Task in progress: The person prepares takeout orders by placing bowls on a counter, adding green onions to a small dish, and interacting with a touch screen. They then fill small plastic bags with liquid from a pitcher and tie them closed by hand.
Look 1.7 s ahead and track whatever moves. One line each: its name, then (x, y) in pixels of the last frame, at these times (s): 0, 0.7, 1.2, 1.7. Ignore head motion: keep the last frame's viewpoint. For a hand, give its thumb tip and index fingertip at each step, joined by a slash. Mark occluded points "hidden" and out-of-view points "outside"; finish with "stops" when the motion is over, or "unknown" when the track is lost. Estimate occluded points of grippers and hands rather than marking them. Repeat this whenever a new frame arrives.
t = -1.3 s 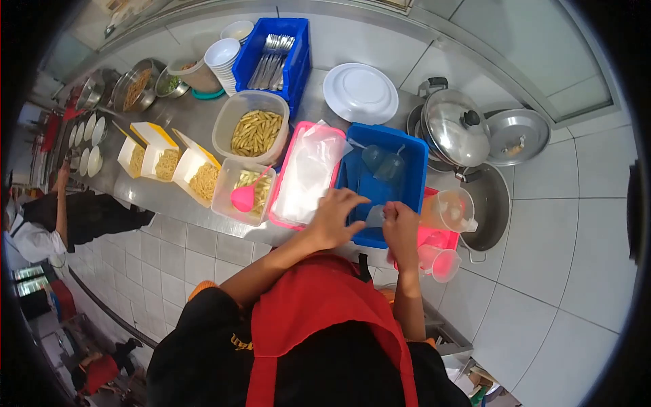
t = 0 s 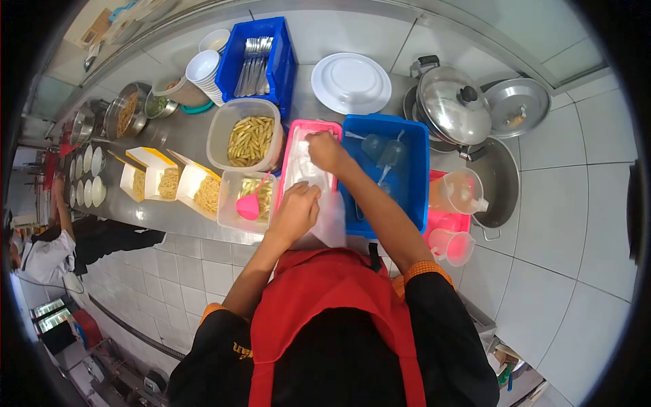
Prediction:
empty clear plastic bag: (307, 171) (309, 145) (324, 153) (325, 142)
left hand: (313, 203)/(315, 197) (317, 205)/(314, 196) (313, 184)/(312, 170) (317, 117)/(314, 111)
right hand: (311, 149)/(310, 144) (322, 124)/(325, 101) (338, 139)/(337, 130) (344, 104)/(331, 103)

